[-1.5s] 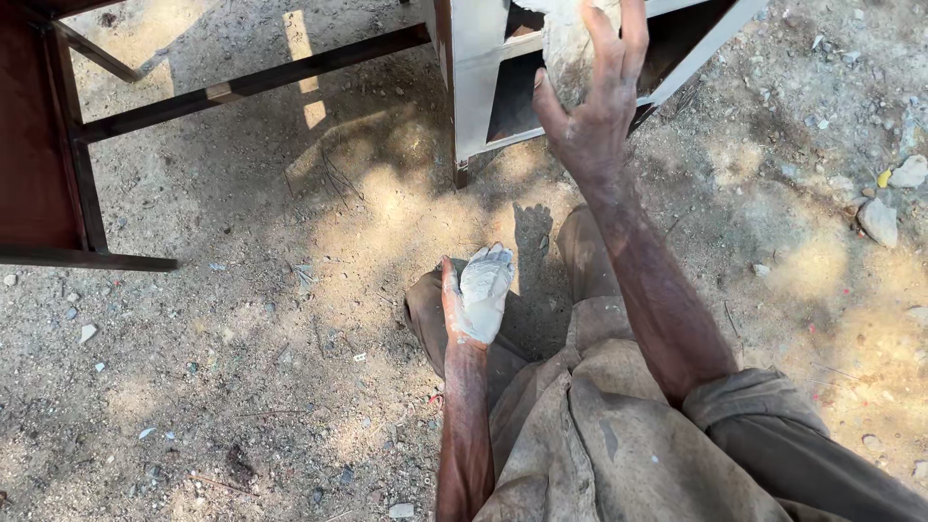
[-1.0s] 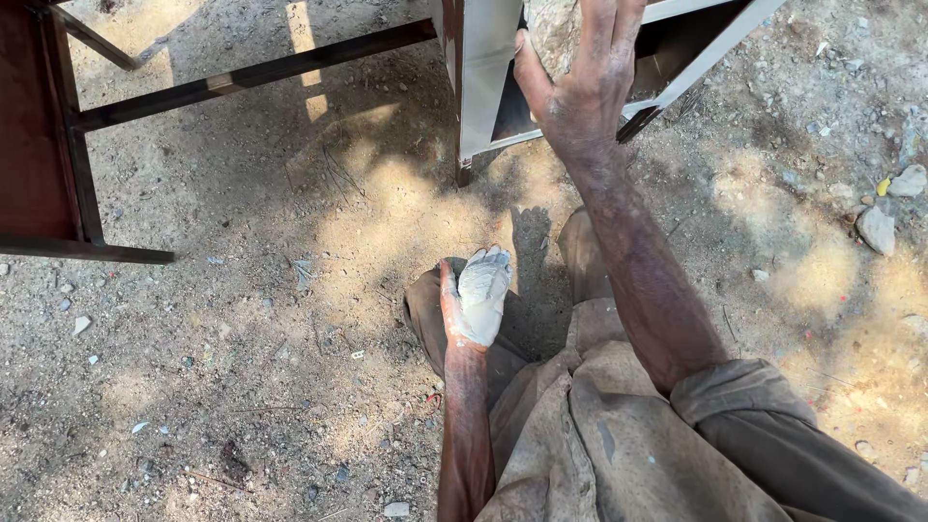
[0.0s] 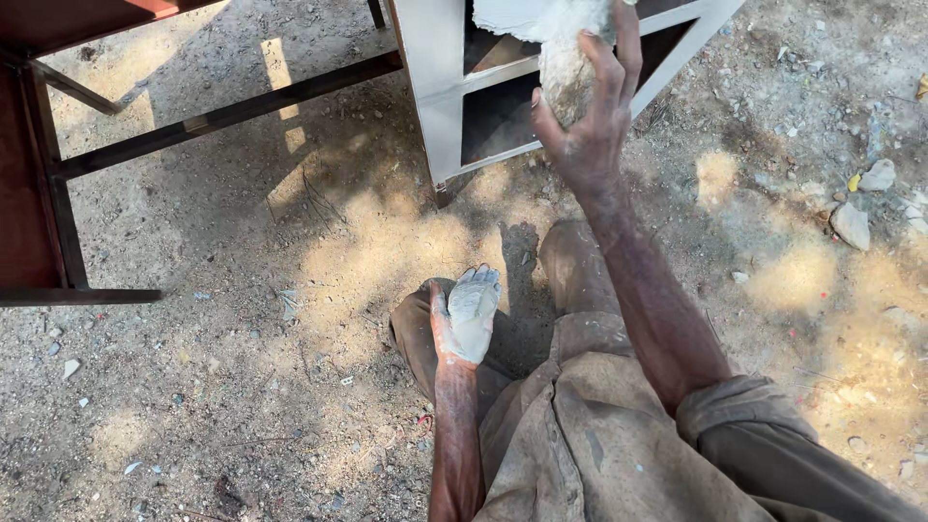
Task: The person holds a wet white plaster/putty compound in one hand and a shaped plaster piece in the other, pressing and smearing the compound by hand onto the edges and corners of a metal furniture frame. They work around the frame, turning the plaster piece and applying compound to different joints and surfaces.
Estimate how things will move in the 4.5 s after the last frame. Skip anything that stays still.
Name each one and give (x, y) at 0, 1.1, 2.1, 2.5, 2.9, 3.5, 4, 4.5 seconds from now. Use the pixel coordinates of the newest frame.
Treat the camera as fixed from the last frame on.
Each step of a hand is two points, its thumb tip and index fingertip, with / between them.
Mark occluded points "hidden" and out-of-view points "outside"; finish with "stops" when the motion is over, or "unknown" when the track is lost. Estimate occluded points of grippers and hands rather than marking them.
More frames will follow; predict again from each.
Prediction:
putty-coated T-shaped scraper: (567, 32) (533, 35) (548, 15) (530, 20) (549, 28) (520, 45) (579, 215) (670, 96)
lump of grey-white putty: (470, 312) (472, 312) (473, 310) (472, 316) (469, 303) (469, 303) (488, 250) (463, 231)
left hand: (433, 285)/(471, 270) (430, 286)/(472, 266) (451, 286)/(466, 275) (436, 290)/(470, 280) (435, 277)/(472, 259) (423, 276)/(462, 254) (417, 227)/(482, 179) (395, 224)/(449, 167)
right hand: (540, 86)/(587, 35) (517, 82)/(560, 6) (523, 76)/(569, 15) (509, 78)/(551, 8) (528, 88)/(575, 26) (516, 108)/(545, 42) (584, 273)/(559, 204) (680, 168)/(681, 82)

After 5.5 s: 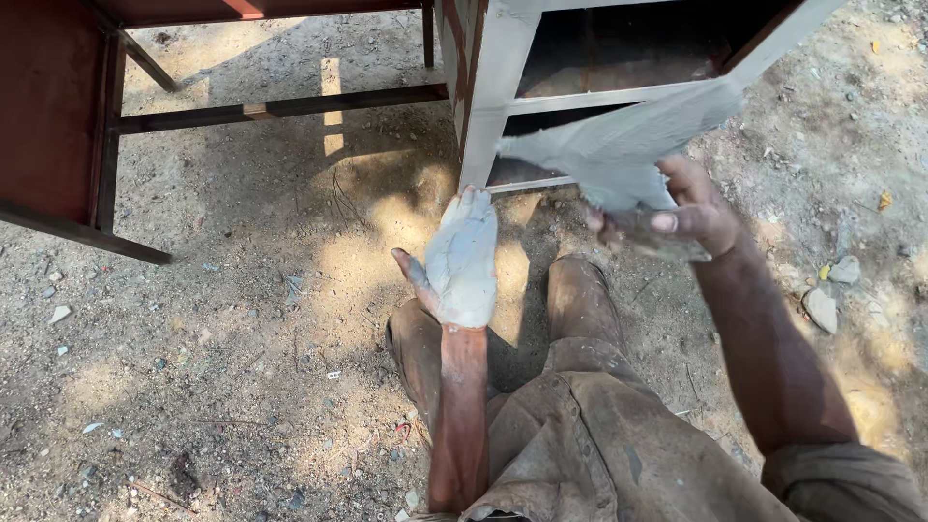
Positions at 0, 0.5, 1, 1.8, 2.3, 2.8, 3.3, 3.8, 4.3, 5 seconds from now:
putty-coated T-shaped scraper: (626, 162) (596, 266) (678, 180) (656, 89) (651, 63) (660, 66) (648, 65) (652, 64) (656, 104) (537, 265)
lump of grey-white putty: (464, 261) (520, 248) (490, 270) (493, 313) (488, 317) (492, 318) (485, 322) (490, 319) (499, 298) (494, 236)
left hand: (392, 251)/(462, 199) (496, 208)/(534, 200) (462, 226)/(499, 225) (462, 271)/(498, 273) (458, 276)/(494, 278) (464, 278)/(501, 280) (457, 282)/(492, 283) (460, 279)/(497, 281) (468, 260)/(497, 253) (444, 220)/(486, 187)
right hand: (652, 221)/(595, 162) (612, 305)/(603, 262) (674, 222)/(682, 176) (629, 134)/(686, 82) (621, 110)/(685, 53) (631, 121)/(691, 63) (615, 116)/(675, 59) (626, 115)/(684, 60) (623, 162)/(682, 107) (569, 323)/(554, 259)

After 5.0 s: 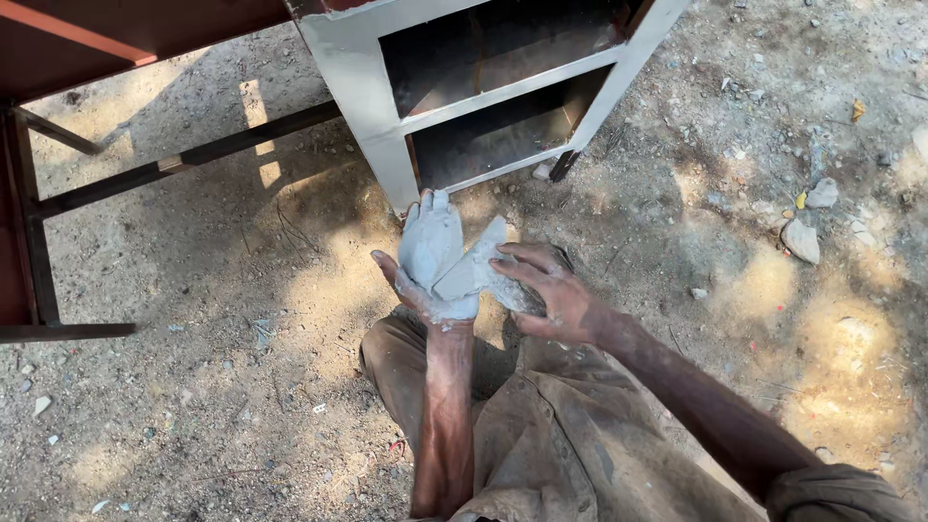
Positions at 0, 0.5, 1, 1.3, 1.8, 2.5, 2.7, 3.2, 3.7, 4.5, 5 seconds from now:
putty-coated T-shaped scraper: (484, 270) (526, 297) (652, 18) (636, 21) (651, 24) (638, 36) (623, 25) (626, 49) (612, 18) (570, 210) (504, 196)
lump of grey-white putty: (431, 252) (462, 228) (453, 298) (446, 311) (460, 304) (466, 305) (464, 307) (471, 303) (466, 307) (483, 243) (392, 283)
left hand: (370, 252)/(416, 200) (421, 191)/(466, 183) (417, 260)/(456, 253) (413, 276)/(449, 268) (427, 270)/(463, 262) (433, 269)/(470, 260) (430, 272)/(468, 263) (439, 266)/(474, 260) (432, 270)/(467, 262) (408, 223)/(480, 175) (325, 278)/(370, 224)
right hand: (527, 322)/(499, 260) (546, 312)/(528, 276) (627, 74)/(694, 3) (608, 64)/(677, 4) (611, 79)/(681, 21) (602, 90)/(668, 28) (599, 83)/(656, 19) (606, 99)/(655, 37) (591, 78)/(645, 13) (571, 280)/(555, 210) (525, 256)/(518, 193)

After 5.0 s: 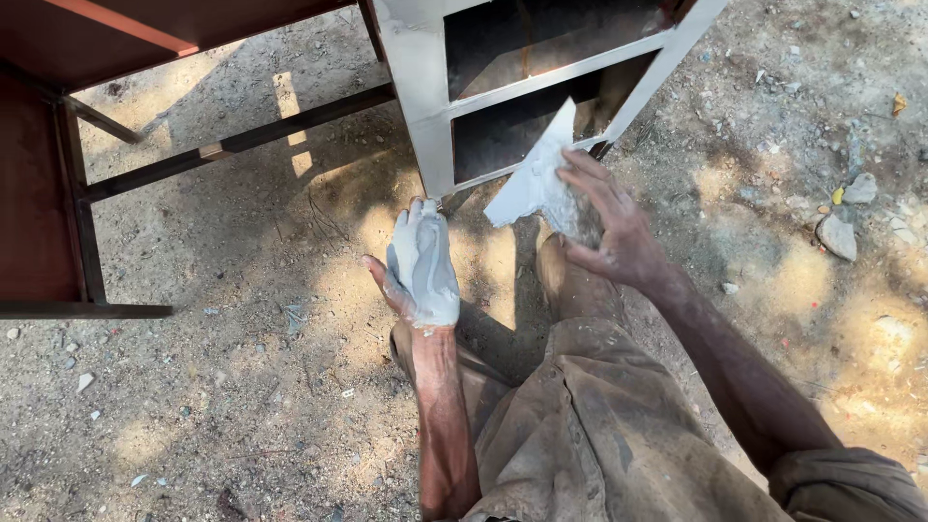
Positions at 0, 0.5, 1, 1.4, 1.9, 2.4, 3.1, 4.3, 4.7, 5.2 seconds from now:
putty-coated T-shaped scraper: (542, 181) (435, 117) (741, 25) (621, 222) (570, 239) (525, 322) (524, 244) (575, 58) (567, 55) (576, 74)
lump of grey-white putty: (426, 268) (442, 297) (494, 269) (535, 244) (495, 254) (503, 313) (507, 220) (462, 318) (468, 323) (474, 302)
left hand: (363, 261)/(405, 210) (389, 289)/(420, 250) (437, 247)/(480, 210) (457, 223)/(533, 178) (443, 231)/(508, 205) (464, 243)/(508, 211) (368, 250)/(414, 222) (412, 306)/(450, 275) (422, 312)/(458, 285) (424, 286)/(460, 251)
right hand: (561, 242)/(557, 177) (493, 164)/(463, 101) (740, 77)/(772, 3) (658, 243)/(610, 217) (593, 264)/(563, 234) (573, 302)/(531, 329) (553, 277)/(518, 255) (560, 110)/(594, 32) (554, 101)/(589, 27) (572, 134)/(601, 63)

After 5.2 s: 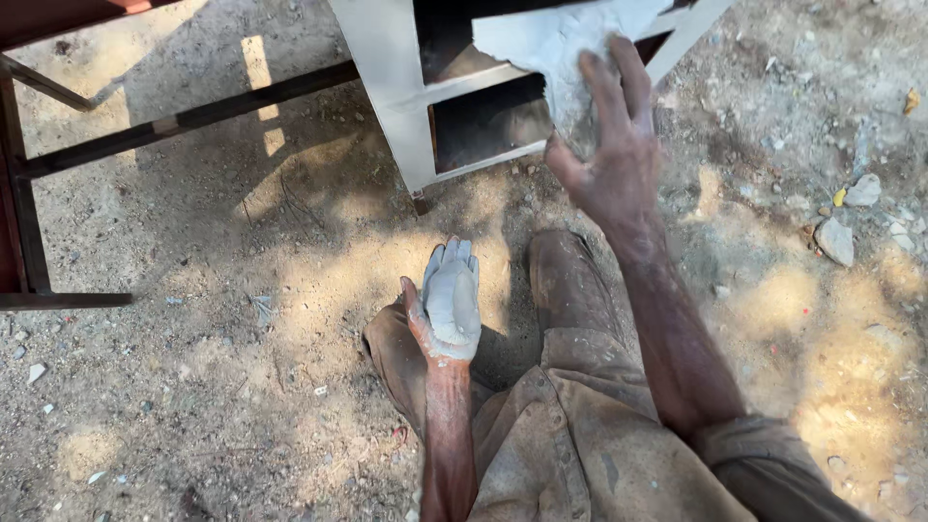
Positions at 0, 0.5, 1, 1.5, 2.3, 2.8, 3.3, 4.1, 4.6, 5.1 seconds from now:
putty-coated T-shaped scraper: (571, 55) (556, 244) (525, 285) (546, 204) (487, 166) (525, 158) (488, 154) (503, 145) (482, 143) (492, 143)
lump of grey-white putty: (452, 302) (468, 266) (467, 262) (437, 297) (432, 338) (441, 334) (449, 339) (458, 337) stops
left hand: (398, 284)/(439, 245) (397, 245)/(468, 194) (431, 225)/(459, 206) (390, 267)/(434, 248) (391, 311)/(428, 293) (398, 306)/(436, 289) (410, 309)/(446, 292) (418, 307)/(454, 292) unknown
right hand: (564, 124)/(601, 44) (550, 312)/(530, 254) (544, 329)/(531, 272) (543, 244)/(551, 198) (470, 172)/(513, 137) (503, 163)/(555, 131) (471, 171)/(508, 141) (484, 168)/(520, 136) (476, 167)/(506, 140) (472, 161)/(510, 127)

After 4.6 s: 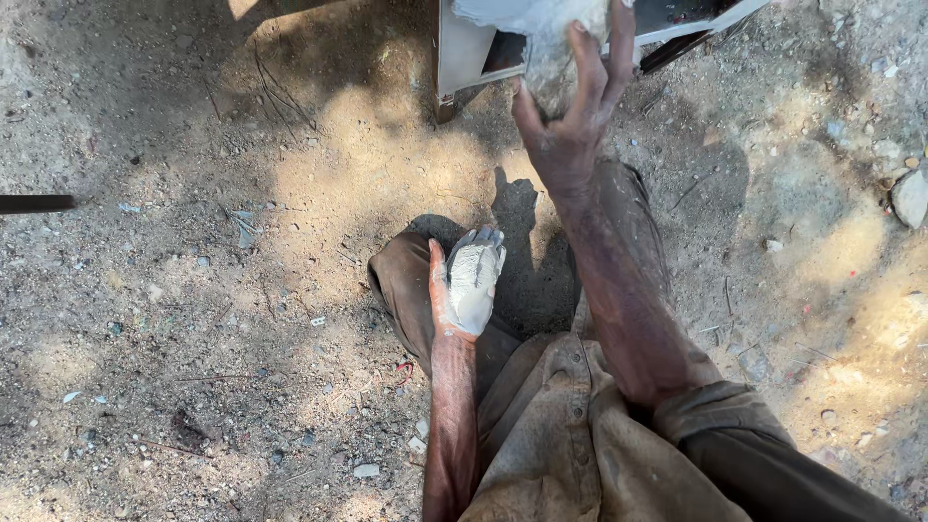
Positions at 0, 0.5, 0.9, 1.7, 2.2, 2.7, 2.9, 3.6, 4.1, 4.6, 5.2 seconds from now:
putty-coated T-shaped scraper: (551, 29) (569, 31) (577, 34) (586, 41) (565, 41) (614, 196) (514, 250) (712, 35) (628, 134) (635, 203) (704, 103)
lump of grey-white putty: (477, 278) (476, 279) (476, 280) (478, 281) (476, 281) (493, 232) (483, 194) (475, 249) (462, 254) (502, 210) (473, 224)
right hand: (531, 65)/(592, 30) (529, 56)/(609, 9) (545, 72)/(607, 34) (553, 76)/(623, 26) (547, 80)/(604, 20) (598, 270)/(581, 199) (557, 301)/(541, 238) (736, 121)/(735, 24) (662, 208)/(630, 123) (659, 251)/(626, 199) (687, 164)/(708, 112)

